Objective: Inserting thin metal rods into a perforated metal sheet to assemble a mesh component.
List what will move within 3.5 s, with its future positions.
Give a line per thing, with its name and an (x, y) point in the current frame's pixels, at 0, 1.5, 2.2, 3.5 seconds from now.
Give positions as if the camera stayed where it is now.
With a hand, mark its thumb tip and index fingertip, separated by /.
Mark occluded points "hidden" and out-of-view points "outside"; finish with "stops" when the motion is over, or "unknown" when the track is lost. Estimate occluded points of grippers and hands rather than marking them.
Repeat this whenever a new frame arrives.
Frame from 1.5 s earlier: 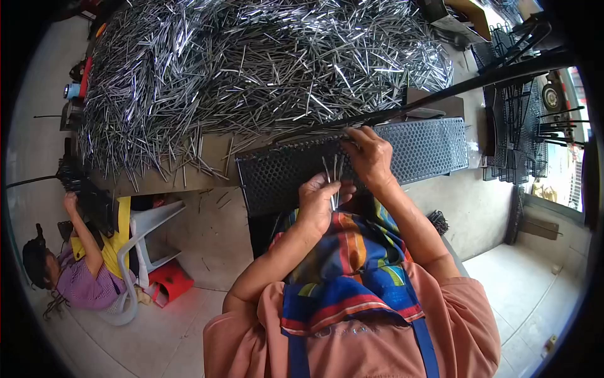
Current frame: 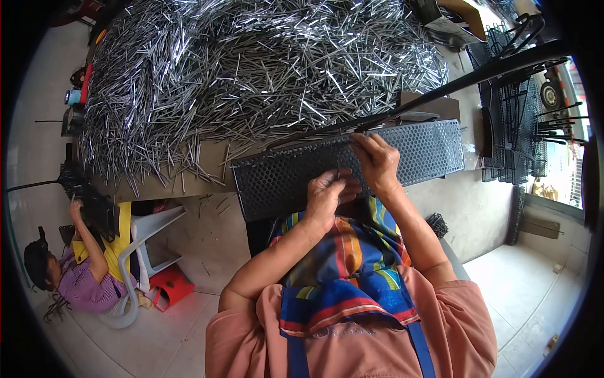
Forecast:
left hand: (344, 179)/(351, 172) (348, 181)/(353, 166) (181, 65)/(166, 55) (177, 46)/(162, 40)
right hand: (358, 145)/(356, 134) (368, 157)/(369, 145) (371, 162)/(370, 152) (372, 166)/(372, 158)

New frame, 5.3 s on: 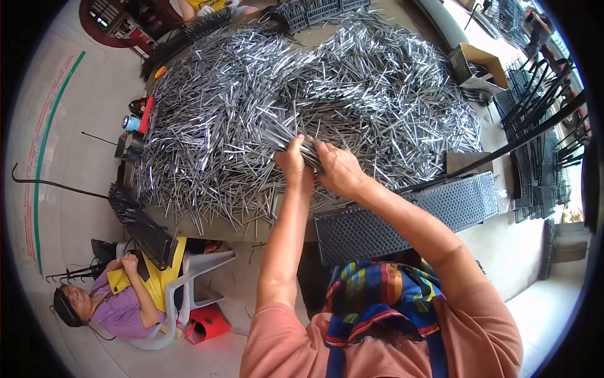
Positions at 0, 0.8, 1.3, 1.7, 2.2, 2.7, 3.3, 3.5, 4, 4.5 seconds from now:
bundle of thin metal rods: (298, 146) (291, 142) (302, 158) (302, 166) (293, 204) (329, 210) (395, 285) (395, 277) (375, 273) (359, 271)
single thin metal rod: hidden hidden hidden hidden hidden hidden hidden (407, 270) (404, 261) (382, 221)
left hand: (301, 137)/(300, 134) (284, 124)/(272, 120) (309, 146)/(307, 146) (314, 180)/(309, 164) (307, 196)/(297, 194) (344, 211)/(341, 193) (400, 293)/(406, 276) (400, 284)/(404, 269) (384, 279)/(385, 267) (371, 275)/(369, 266)
right hand: (324, 173)/(318, 144) (340, 142)/(329, 149) (318, 147)/(310, 154) (304, 139)/(298, 148) (282, 192)/(280, 187) (355, 190)/(349, 181) (419, 257)/(403, 262) (408, 264)/(412, 270) (411, 247)/(410, 250) (386, 218)/(383, 216)

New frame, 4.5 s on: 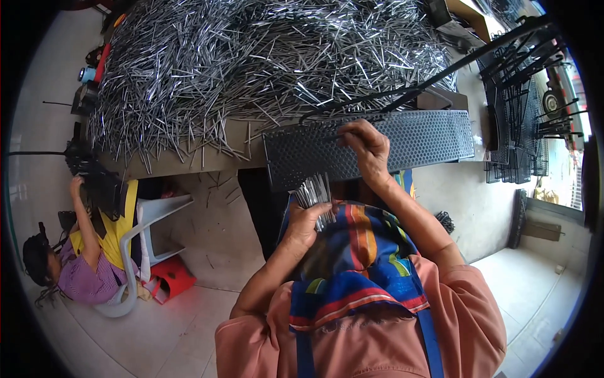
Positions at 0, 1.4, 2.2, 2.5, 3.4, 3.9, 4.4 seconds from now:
bundle of thin metal rods: (316, 198) (308, 192) (303, 189) (308, 195) (305, 188) (310, 183) (313, 182)
single thin metal rod: hidden hidden (327, 176) (346, 129) hidden hidden hidden
left hand: (330, 206)/(328, 195) (323, 197)/(320, 186) (322, 194)/(318, 181) (324, 199)/(321, 193) (324, 192)/(320, 180) (325, 187)/(324, 179) (328, 187)/(326, 179)
right hand: (347, 135)/(342, 131) (308, 131)/(306, 124) (326, 155)/(326, 156) (329, 127)/(329, 121) (334, 145)/(335, 145) (338, 126)/(339, 120) (331, 129)/(332, 122)

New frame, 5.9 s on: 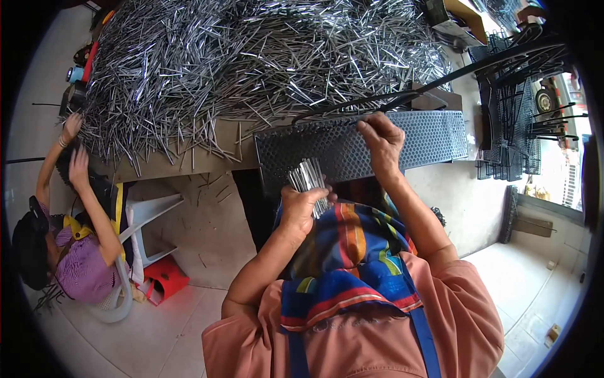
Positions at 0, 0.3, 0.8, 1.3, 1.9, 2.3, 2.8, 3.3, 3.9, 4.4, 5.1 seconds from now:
bundle of thin metal rods: (310, 183) (313, 179) (314, 176) (318, 177) (322, 174) (325, 175) (321, 177) (295, 211) (272, 198) (269, 193) (274, 195)
single thin metal rod: hidden hidden hidden (341, 170) (368, 122) hidden hidden hidden hidden hidden hidden
left hand: (326, 190)/(324, 177) (329, 184)/(327, 175) (329, 181)/(328, 172) (335, 183)/(333, 172) (338, 181)/(336, 172) (340, 180)/(338, 172) (339, 184)/(337, 172) (310, 219)/(309, 208) (288, 202)/(285, 192) (284, 196)/(282, 186) (289, 195)/(285, 183)
right hand: (357, 126)/(357, 124) (351, 125)/(351, 119) (344, 128)/(343, 120) (340, 160)/(342, 162) (365, 124)/(368, 121) (357, 127)/(358, 122) (344, 155)/(345, 152) (287, 137)/(290, 133) (274, 138)/(275, 131) (271, 140)/(269, 134) (283, 171)/(286, 172)

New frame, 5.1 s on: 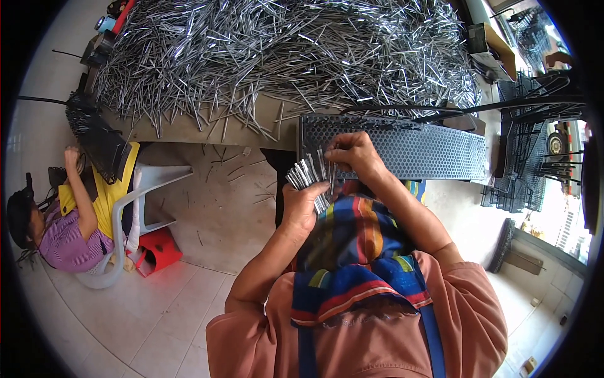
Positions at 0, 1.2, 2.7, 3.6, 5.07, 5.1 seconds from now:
bundle of thin metal rods: (311, 180) (317, 199) (315, 179) (331, 202) (320, 184) (319, 184)
single thin metal rod: (333, 172) (355, 129) hidden hidden hidden hidden
left hand: (327, 183)/(323, 170) (330, 203)/(330, 196) (331, 180)/(332, 174) (341, 214)/(344, 205) (336, 190)/(334, 182) (336, 190)/(334, 181)
right hand: (326, 157)/(328, 159) (341, 127)/(341, 120) (333, 130)/(334, 123) (359, 126)/(359, 121) (359, 131)/(358, 125) (359, 132)/(358, 125)

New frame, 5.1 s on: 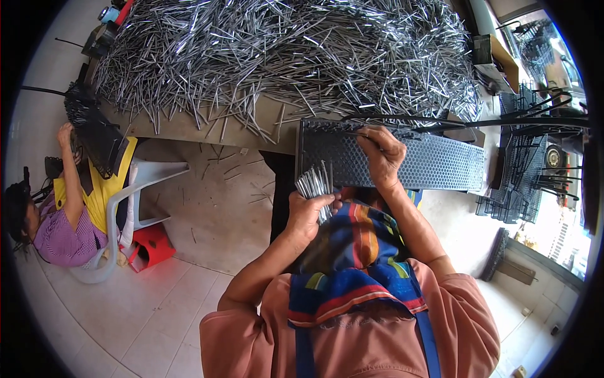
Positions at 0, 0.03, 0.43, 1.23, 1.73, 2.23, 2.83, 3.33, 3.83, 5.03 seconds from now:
bundle of thin metal rods: (317, 189) (317, 189) (317, 186) (316, 185) (312, 187) (301, 189) (298, 185) (305, 192) (312, 195) (314, 185)
single thin metal rod: hidden hidden hidden hidden (335, 179) (324, 127) hidden hidden hidden hidden
left hand: (333, 196)/(332, 188) (333, 196)/(332, 187) (334, 195)/(332, 186) (333, 192)/(332, 184) (330, 192)/(327, 180) (318, 190)/(316, 181) (317, 185)/(315, 175) (320, 195)/(319, 190) (328, 203)/(328, 191) (331, 192)/(330, 181)
right hand: (360, 139)/(359, 133) (360, 139)/(359, 133) (355, 141)/(355, 135) (340, 130)/(340, 125) (333, 169)/(335, 170) (323, 132)/(324, 127) (318, 141)/(320, 136) (340, 136)/(342, 134) (334, 134)/(334, 129) (334, 167)/(337, 166)

